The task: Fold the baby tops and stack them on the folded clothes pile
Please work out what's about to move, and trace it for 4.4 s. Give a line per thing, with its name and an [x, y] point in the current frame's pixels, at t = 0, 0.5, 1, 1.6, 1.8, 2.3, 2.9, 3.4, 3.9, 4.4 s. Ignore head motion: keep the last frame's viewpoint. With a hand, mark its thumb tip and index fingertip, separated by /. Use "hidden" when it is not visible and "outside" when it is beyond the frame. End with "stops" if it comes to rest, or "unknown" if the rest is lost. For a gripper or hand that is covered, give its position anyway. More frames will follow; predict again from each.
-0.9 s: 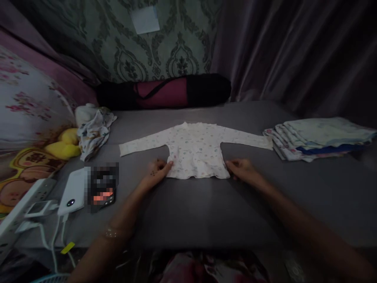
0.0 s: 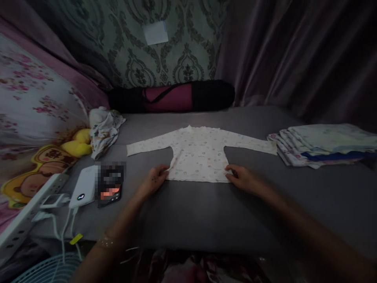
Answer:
left hand: [168, 173]/[170, 170] [174, 148]/[171, 152] [171, 146]/[170, 147] [194, 150]/[191, 142] [191, 159]/[189, 149] [175, 177]/[178, 168] [200, 165]/[197, 155] [196, 176]/[197, 168] [187, 163]/[181, 153] [184, 161]/[181, 157]
right hand: [227, 176]/[224, 172] [224, 147]/[227, 152] [227, 147]/[226, 148] [201, 146]/[203, 139] [203, 158]/[203, 147] [221, 195]/[210, 181] [202, 161]/[200, 152] [201, 182]/[197, 170] [207, 166]/[207, 154] [219, 158]/[215, 156]

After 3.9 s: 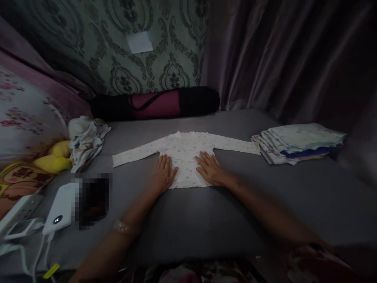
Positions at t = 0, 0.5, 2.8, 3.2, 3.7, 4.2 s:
left hand: [177, 169]/[171, 158] [174, 166]/[171, 163] [210, 144]/[209, 139] [188, 137]/[187, 134] [179, 126]/[179, 133] [176, 134]/[176, 134]
right hand: [197, 170]/[196, 158] [208, 161]/[204, 159] [202, 114]/[205, 113] [189, 121]/[192, 116] [195, 122]/[195, 120] [205, 147]/[206, 137]

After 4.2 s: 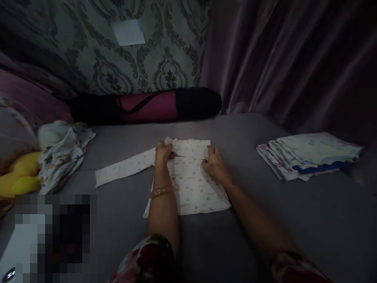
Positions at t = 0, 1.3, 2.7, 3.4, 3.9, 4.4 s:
left hand: [173, 144]/[173, 144] [165, 148]/[165, 150] [125, 161]/[123, 162] [111, 173]/[103, 170] unknown
right hand: [206, 161]/[207, 148] [195, 149]/[202, 142] [171, 160]/[173, 150] [159, 161]/[164, 151] [162, 154]/[161, 150] [154, 156]/[157, 148]

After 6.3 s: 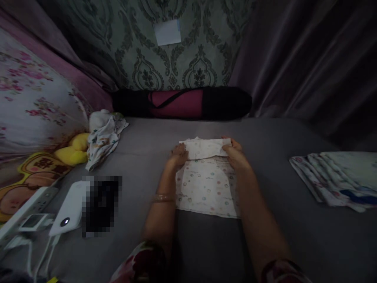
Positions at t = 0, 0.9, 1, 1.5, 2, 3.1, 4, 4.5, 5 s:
left hand: [185, 152]/[184, 145] [197, 150]/[193, 143] [197, 151]/[192, 144] [198, 151]/[191, 144] [194, 150]/[187, 143] [202, 152]/[195, 145] [197, 164]/[193, 152] [171, 214]/[177, 204] [167, 207]/[172, 208]
right hand: [223, 148]/[221, 138] [199, 154]/[198, 144] [199, 156]/[198, 146] [202, 154]/[204, 146] [207, 153]/[213, 145] [211, 151]/[216, 144] [208, 174]/[207, 160] [245, 226]/[235, 215] [253, 218]/[238, 214]

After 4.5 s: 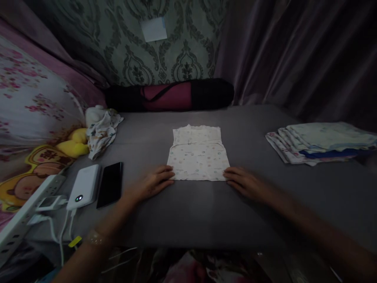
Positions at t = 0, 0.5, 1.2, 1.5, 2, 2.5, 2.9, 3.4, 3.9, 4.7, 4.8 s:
white patterned long-sleeve baby top: [198, 153] [198, 152] [198, 147] [198, 143] [198, 139] stops
left hand: [170, 182]/[175, 176] [167, 179]/[172, 181] [167, 154]/[169, 154] [168, 134]/[169, 135] [172, 127]/[174, 127] [173, 129]/[174, 126] [174, 129]/[175, 127] [181, 127]/[180, 126] [193, 134]/[190, 130] [195, 135]/[193, 130] [195, 134]/[194, 128]
right hand: [230, 183]/[222, 178] [236, 178]/[224, 178] [232, 161]/[228, 162] [226, 135]/[226, 139] [221, 128]/[222, 128] [220, 126]/[221, 129] [219, 126]/[222, 131] [217, 126]/[217, 126] [195, 136]/[193, 130] [197, 135]/[196, 129] [197, 134]/[196, 128]

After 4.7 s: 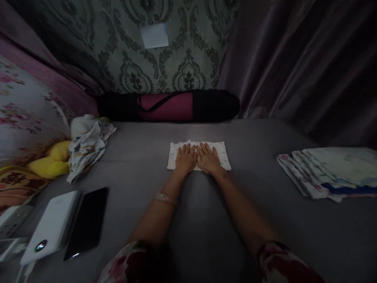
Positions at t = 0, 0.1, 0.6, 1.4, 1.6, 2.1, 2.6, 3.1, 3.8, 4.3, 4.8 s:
left hand: [196, 154]/[194, 147] [196, 153]/[195, 145] [196, 153]/[194, 145] [182, 150]/[177, 145] [182, 151]/[176, 146] [180, 149]/[174, 144] [177, 148]/[173, 144] [172, 146]/[170, 143] [190, 154]/[191, 148] [188, 150]/[183, 144] [183, 148]/[182, 144]
right hand: [198, 155]/[197, 147] [199, 154]/[198, 146] [203, 153]/[203, 144] [214, 151]/[220, 144] [215, 150]/[220, 144] [211, 150]/[216, 144] [202, 153]/[204, 145] [188, 156]/[190, 146] [194, 157]/[195, 147] [205, 152]/[210, 144] [218, 146]/[216, 146]

